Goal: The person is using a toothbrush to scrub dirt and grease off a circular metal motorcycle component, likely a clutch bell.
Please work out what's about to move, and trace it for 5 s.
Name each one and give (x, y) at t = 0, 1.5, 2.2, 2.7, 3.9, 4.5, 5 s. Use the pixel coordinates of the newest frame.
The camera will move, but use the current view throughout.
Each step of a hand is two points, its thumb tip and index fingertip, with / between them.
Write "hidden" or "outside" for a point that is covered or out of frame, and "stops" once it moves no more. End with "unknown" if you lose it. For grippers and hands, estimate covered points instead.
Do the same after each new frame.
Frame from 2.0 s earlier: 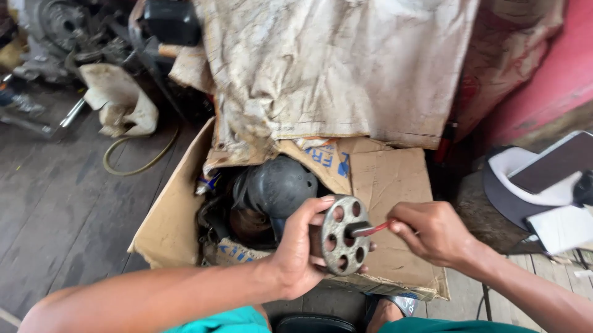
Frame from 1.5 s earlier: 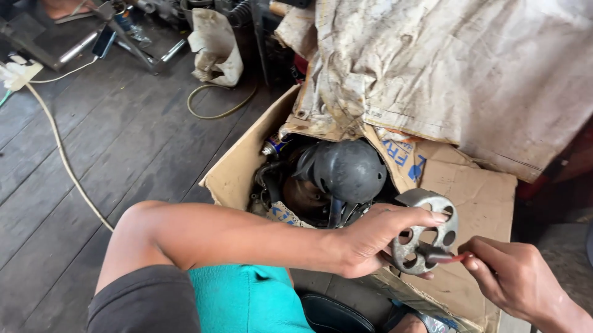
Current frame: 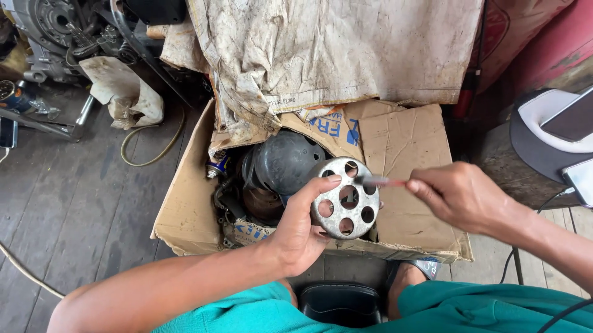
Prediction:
red-handled toothbrush: (397, 183) (387, 190) (395, 167) (384, 194) (396, 185) (395, 185) (402, 179)
left hand: (336, 180)/(353, 178) (336, 176)/(352, 180) (332, 175)/(354, 175) (332, 177)/(347, 180) (343, 182)/(354, 188) (342, 185)/(359, 182) (345, 189)/(352, 197)
right hand: (409, 187)/(420, 196) (397, 195)/(424, 208) (404, 173)/(427, 190) (393, 199)/(415, 209) (403, 190)/(419, 205) (402, 189)/(417, 200) (411, 182)/(427, 192)

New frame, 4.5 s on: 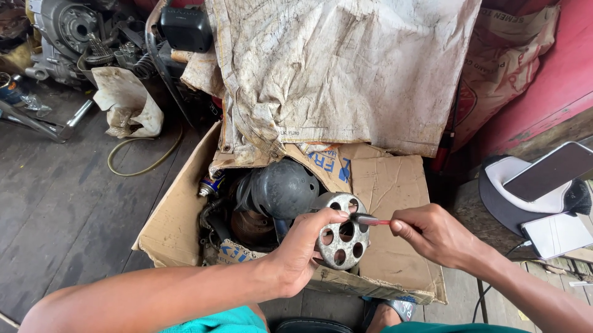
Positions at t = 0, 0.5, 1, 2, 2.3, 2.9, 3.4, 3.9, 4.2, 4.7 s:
red-handled toothbrush: (385, 222) (391, 218) (397, 203) (404, 205) (396, 209) (394, 209) (393, 205) (393, 205) stops
left hand: (344, 214)/(357, 214) (345, 218)/(350, 227) (347, 214)/(347, 220) (344, 213)/(354, 220) (347, 214)/(354, 219) (342, 213)/(348, 220) (339, 209)/(345, 213) stops
right hand: (392, 226)/(404, 238) (400, 221)/(412, 232) (405, 207)/(406, 219) (409, 210)/(409, 229) (404, 213)/(405, 231) (400, 215)/(402, 228) (401, 208)/(403, 222) (400, 210)/(402, 222) (404, 211)/(408, 229) (397, 212)/(405, 234)

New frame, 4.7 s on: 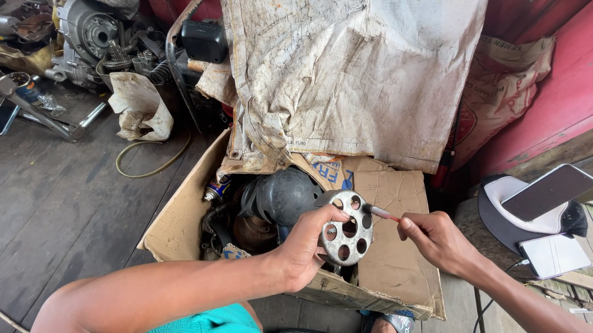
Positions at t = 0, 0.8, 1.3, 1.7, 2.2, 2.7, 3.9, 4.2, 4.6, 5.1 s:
red-handled toothbrush: (397, 219) (391, 223) (388, 229) (393, 222) (399, 220) (397, 224) (395, 210) (398, 207) (393, 214) (391, 216)
right hand: (400, 222)/(407, 244) (396, 225)/(400, 245) (393, 232)/(399, 250) (399, 223)/(403, 245) (405, 224)/(407, 245) (402, 230)/(403, 247) (402, 215)/(400, 233) (403, 212)/(404, 232) (400, 223)/(398, 236) (397, 219)/(399, 242)

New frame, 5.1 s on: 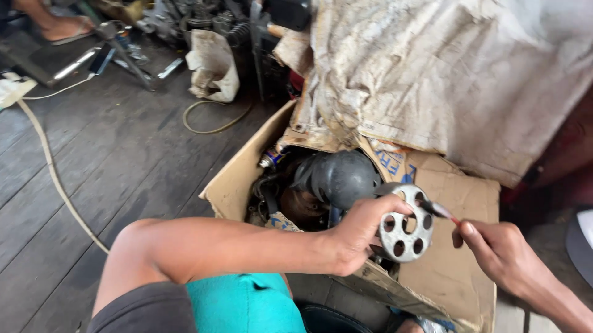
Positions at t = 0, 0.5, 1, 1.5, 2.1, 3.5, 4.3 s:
red-handled toothbrush: (456, 221) (443, 234) (442, 245) (449, 237) (449, 237) (446, 238) (452, 239)
left hand: (408, 207)/(411, 216) (411, 213)/(420, 217) (410, 216)/(420, 221) (409, 218)/(415, 221) (402, 211)/(410, 211) (398, 204)/(413, 202) (398, 204)/(403, 205)
right hand: (464, 226)/(459, 251) (453, 240)/(450, 258) (451, 251)/(450, 270) (459, 244)/(454, 263) (459, 244)/(456, 267) (453, 246)/(457, 263) (460, 248)/(460, 265)

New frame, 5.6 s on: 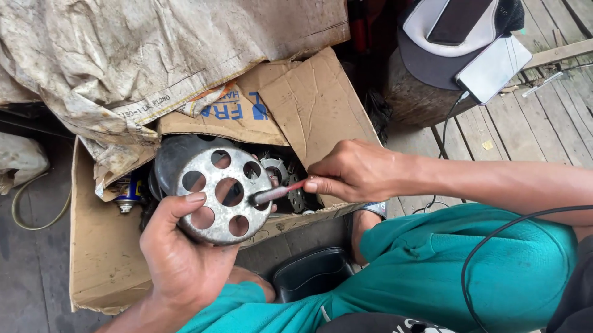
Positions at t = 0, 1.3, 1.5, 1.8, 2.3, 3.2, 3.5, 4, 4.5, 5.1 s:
round metal clutch bell with holes: (225, 193) outside (120, 65) (175, 128) (167, 134) (174, 155) (178, 159) (205, 153) (202, 150) (209, 149)
red-handled toothbrush: (296, 186) (275, 25) (262, 48) (255, 93) (243, 108) (248, 158) (268, 143) (293, 164) (304, 150) (300, 166)
left hand: (200, 197)/(216, 159) outside (38, 44)/(82, 35) (106, 136)/(149, 101) (107, 136)/(146, 107) (119, 154)/(164, 133) (125, 156)/(161, 133) (153, 150)/(198, 126) (149, 146)/(192, 118) (158, 148)/(198, 123)
right hand: (308, 189)/(331, 187) (303, 50)/(294, 49) (286, 72)/(275, 54) (277, 102)/(267, 92) (261, 119)/(245, 103) (280, 170)/(241, 148) (291, 159)/(265, 132) (308, 175)/(294, 165) (315, 159)/(310, 159) (309, 173)/(301, 172)

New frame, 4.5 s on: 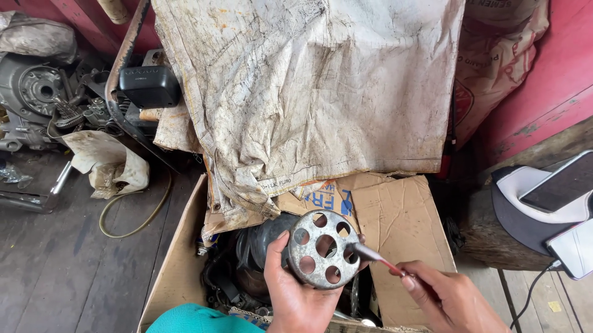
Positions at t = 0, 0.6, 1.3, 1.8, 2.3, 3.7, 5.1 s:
red-handled toothbrush: (393, 267) (384, 281) (382, 287) (393, 270) (382, 287) (387, 272) (380, 290)
right hand: (405, 282)/(394, 277) (394, 292)/(382, 285) (388, 296)/(382, 295) (399, 283)/(394, 283) (390, 299)/(390, 302) (395, 285)/(390, 289) (386, 302)/(383, 307)

